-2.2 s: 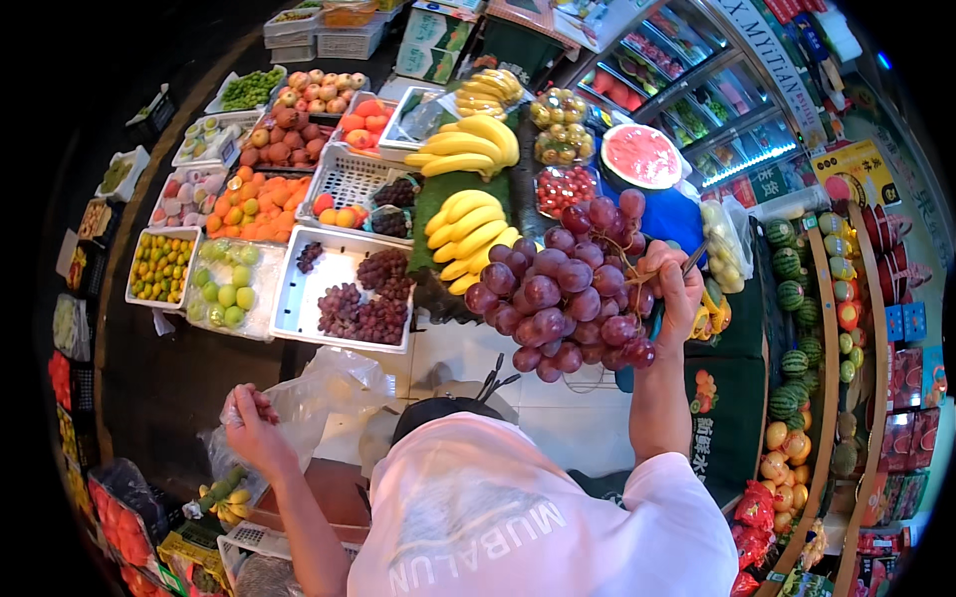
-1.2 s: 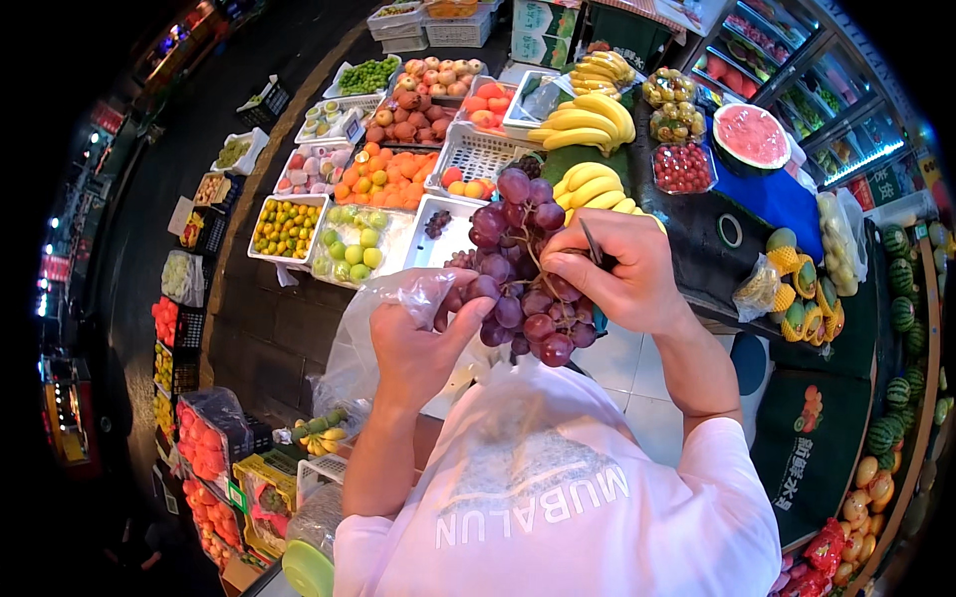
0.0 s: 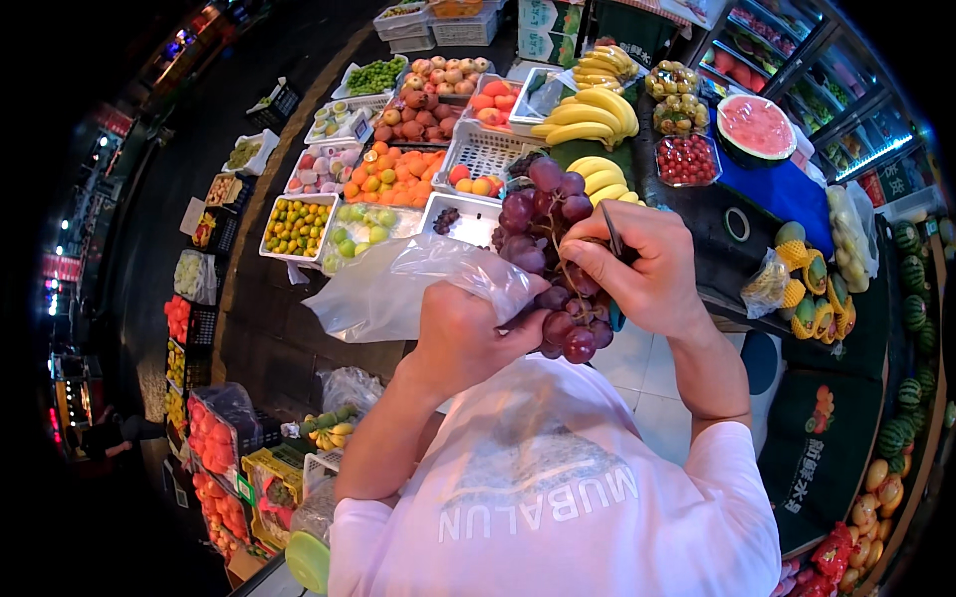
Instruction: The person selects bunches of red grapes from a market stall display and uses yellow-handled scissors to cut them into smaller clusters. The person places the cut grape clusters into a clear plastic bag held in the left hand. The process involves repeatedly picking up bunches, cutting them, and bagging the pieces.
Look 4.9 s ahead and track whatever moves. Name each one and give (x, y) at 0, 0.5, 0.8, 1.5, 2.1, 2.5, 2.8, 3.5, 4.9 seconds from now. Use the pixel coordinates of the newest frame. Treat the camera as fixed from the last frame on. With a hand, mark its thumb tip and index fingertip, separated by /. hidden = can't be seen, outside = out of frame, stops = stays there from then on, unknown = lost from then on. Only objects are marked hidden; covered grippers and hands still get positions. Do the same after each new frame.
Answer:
large bunch of red grapes: (550, 257) (554, 261) (555, 258) (580, 231) (597, 264) (558, 285) (567, 266) (591, 246) (611, 254)
clear plastic bag: (403, 284) (412, 278) (407, 280) (413, 287) (406, 305) (403, 316) (462, 345) (506, 348) (422, 308)
yellow and teal handled scissors: (615, 246) (617, 247) (637, 254) (687, 223) (682, 242) (660, 276) (676, 255) (703, 244) (720, 221)
left hand: (537, 316)/(545, 286) (542, 325)/(542, 294) (519, 323)/(511, 299) (557, 319)/(554, 272) (551, 358)/(557, 317) (514, 363)/(522, 333) (439, 351)/(452, 309) (444, 302)/(478, 278) (530, 328)/(528, 300)
right hand: (568, 251)/(576, 246) (570, 248)/(576, 241) (594, 218)/(590, 218) (661, 182)/(645, 194) (653, 215)/(641, 230) (627, 231)/(612, 244) (646, 214)/(630, 225) (691, 190)/(670, 200) (723, 204)/(698, 218)

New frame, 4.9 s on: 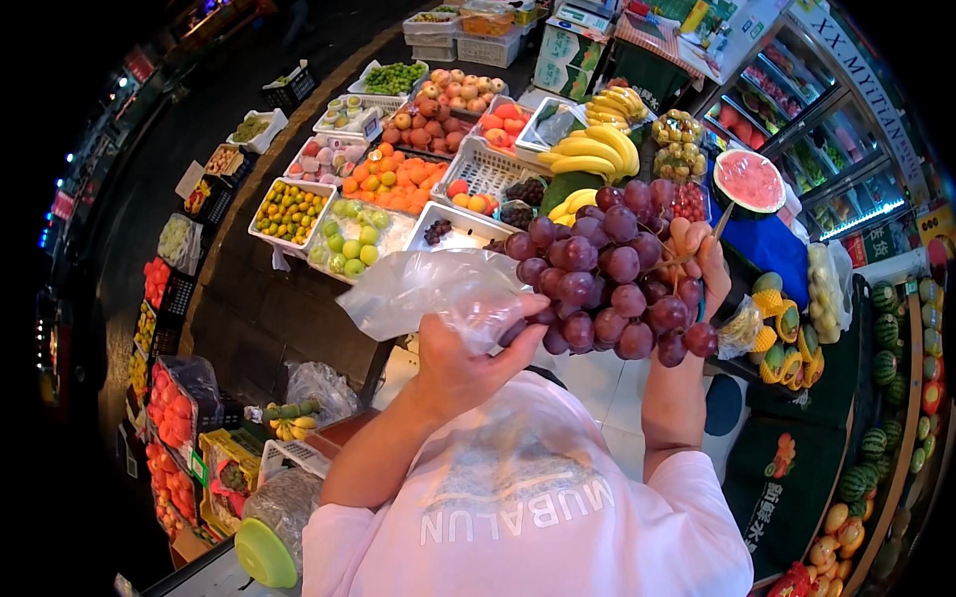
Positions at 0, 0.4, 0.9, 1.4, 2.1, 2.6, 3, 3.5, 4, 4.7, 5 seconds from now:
large bunch of red grapes: (612, 272) (587, 279) (602, 274) (636, 270) (638, 280) (647, 201) (678, 189) (723, 214) (736, 256) (713, 290) (714, 298)
clear plastic bag: (436, 294) (390, 271) (397, 265) (490, 325) (480, 328) (493, 320) (486, 310) (475, 265) (533, 174) (575, 92) (581, 82)
yellow and teal handled scissors: (711, 254) (683, 276) (704, 263) (746, 223) (749, 229) (745, 248) (756, 210) (790, 181) (755, 265) hidden hidden
left hand: (533, 328)/(537, 300) (525, 324)/(524, 319) (505, 320)/(516, 299) (439, 279)/(466, 278) (448, 279)/(475, 277) (468, 248)/(500, 260) (440, 223)/(470, 234) (425, 155)/(446, 161) (528, 84)/(528, 95) (621, 65)/(611, 70) (645, 94)/(635, 95)
right hand: (715, 240)/(693, 250) (674, 251)/(654, 260) (706, 236)/(684, 246) (757, 232)/(738, 256) (758, 245)/(736, 264) (772, 160)/(746, 160) (754, 124)/(745, 153) (775, 178)/(788, 194) (751, 261)/(753, 269) (731, 300)/(733, 305) (726, 308)/(729, 314)

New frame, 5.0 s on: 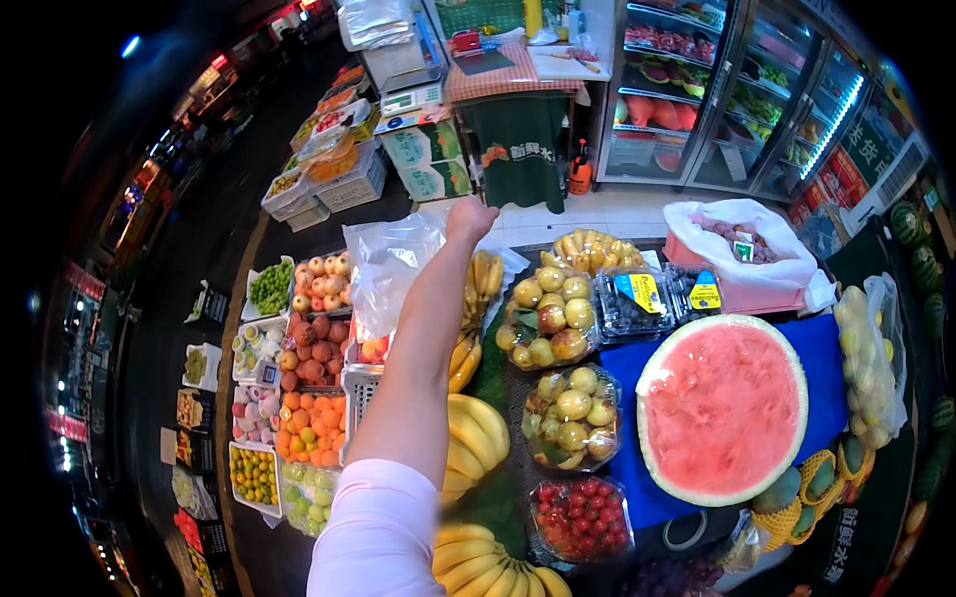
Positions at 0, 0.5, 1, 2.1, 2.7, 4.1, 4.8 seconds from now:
large bunch of red grapes: (675, 578) (661, 584) hidden outside (616, 583) (619, 592) (619, 592)
clear plastic bag: (391, 269) (446, 290) (297, 391) outside outside outside outside
yellow and teal handled scissors: hidden hidden hidden (648, 578) (647, 536) outside outside
left hand: (493, 211)/(480, 221) (430, 203)/(425, 210) (230, 373)/(240, 376) outside outside outside outside
right hand: (690, 596)/outside (685, 590)/(691, 586) (700, 566)/(708, 559) (636, 590)/(649, 583) (629, 553)/(642, 540) outside/(634, 595) outside

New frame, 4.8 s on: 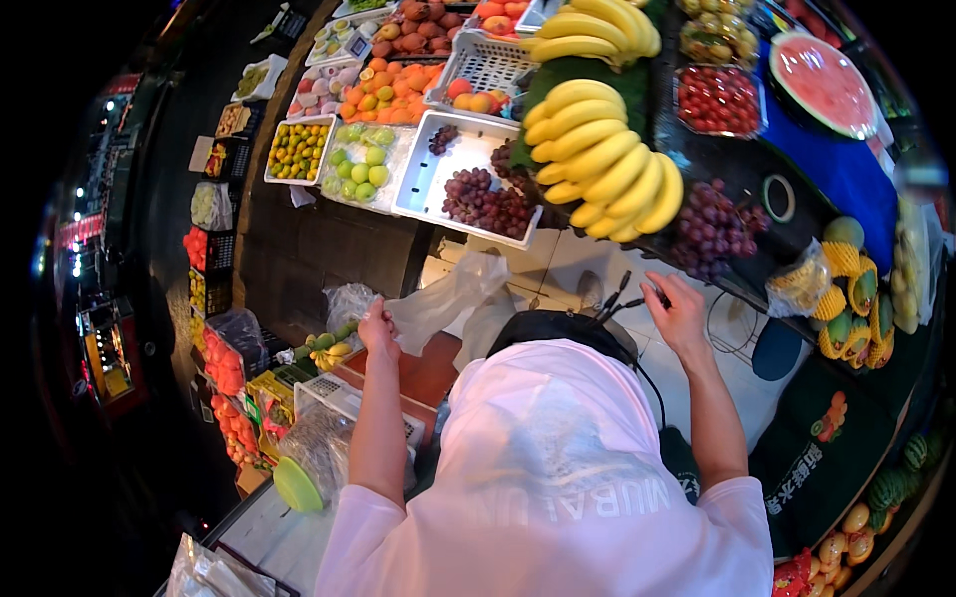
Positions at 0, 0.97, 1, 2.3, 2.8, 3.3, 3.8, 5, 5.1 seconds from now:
large bunch of red grapes: (717, 228) (717, 228) (717, 228) (717, 228) (717, 228) (713, 221) (701, 230) (374, 232) (386, 230)
clear plastic bag: (444, 301) (423, 261) (425, 262) (438, 214) (426, 228) (403, 219) (427, 197) (349, 220) (334, 243)
yellow and teal handled scissors: (657, 294) (542, 242) (541, 242) (472, 182) (459, 197) (735, 243) (746, 216) (363, 217) (394, 212)
left hand: (380, 300)/(383, 301) (427, 266)/(432, 276) (430, 267)/(434, 276) (429, 180)/(431, 182) (400, 210)/(409, 210) (347, 187)/(363, 184) (328, 153)/(355, 139) (203, 247)/(233, 194) (191, 262)/(217, 217)
right hand: (647, 288)/(651, 276) (534, 217)/(539, 225) (534, 216)/(539, 224) (467, 174)/(463, 184) (451, 189)/(447, 201) (747, 210)/(741, 213) (738, 215)/(742, 230) (350, 227)/(373, 221) (371, 218)/(399, 214)

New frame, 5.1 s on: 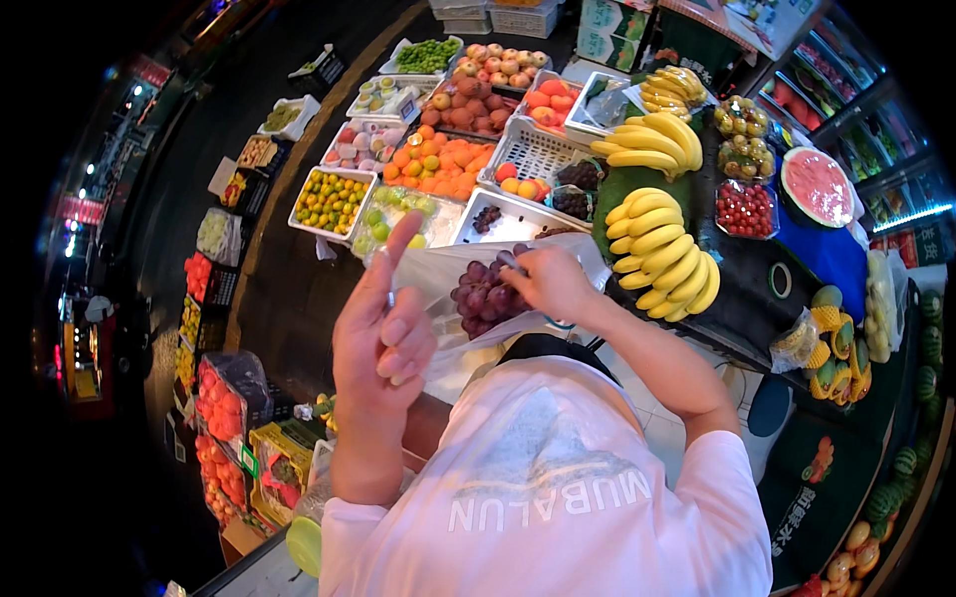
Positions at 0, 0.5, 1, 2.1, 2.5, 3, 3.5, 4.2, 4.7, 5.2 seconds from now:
large bunch of red grapes: (488, 293) (455, 307) (408, 231) (431, 219) stops
clear plastic bag: (485, 291) (456, 306) (413, 230) (432, 226) stops
yellow and teal handled scissors: (523, 276) (535, 273) (516, 254) (490, 235) (482, 241) (479, 230) (501, 245) (533, 268) (556, 264) (550, 273)
small cluster of dark red grapes: (487, 219) (487, 219) (487, 219) (486, 222) (475, 236) (468, 234) (490, 218) stops
left hand: (369, 259)/(411, 224) (374, 264)/(394, 252) (377, 224)/(389, 219) (428, 236)/(435, 239) (458, 226)/(461, 232) (457, 231)/(461, 236) (421, 235)/(423, 240) (513, 247)/(516, 244) (561, 251)/(569, 250) (553, 250)/(554, 248)
right hand: (504, 277)/(523, 279) (507, 246)/(499, 254) (507, 229)/(503, 238) (498, 213)/(491, 217) (487, 219)/(480, 226) (471, 220)/(471, 228) (482, 222)/(485, 223) (528, 262)/(523, 262) (559, 261)/(553, 264) (548, 268)/(543, 275)

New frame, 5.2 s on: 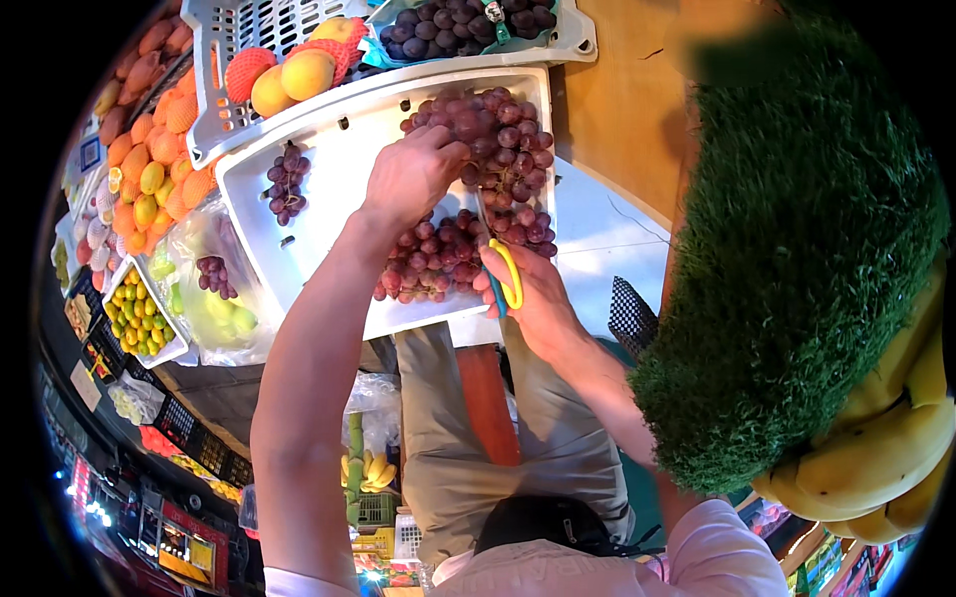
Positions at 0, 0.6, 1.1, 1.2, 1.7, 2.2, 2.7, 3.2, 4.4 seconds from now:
yellow and teal handled scissors: (496, 257) (528, 213) (535, 214) (536, 214) (527, 223) (562, 209) (484, 384) (394, 429) (430, 417)
medium cluster of red grapes: hidden hidden hidden hidden (508, 175) (510, 180) (430, 291) (357, 349) (387, 342)
left hand: (462, 163)/(461, 156) (455, 175)/(461, 170) (457, 183)/(464, 178) (459, 185)/(465, 178) (469, 202)/(471, 192) (500, 222)/(500, 213) (391, 250)/(449, 229) (346, 324)/(372, 300) (354, 324)/(410, 295)
right hand: (488, 252)/(481, 260) (511, 221)/(518, 210) (527, 225)/(529, 214) (529, 230)/(528, 217) (511, 226)/(524, 207) (525, 230)/(534, 219) (456, 358)/(463, 337) (379, 418)/(369, 402) (409, 396)/(398, 382)

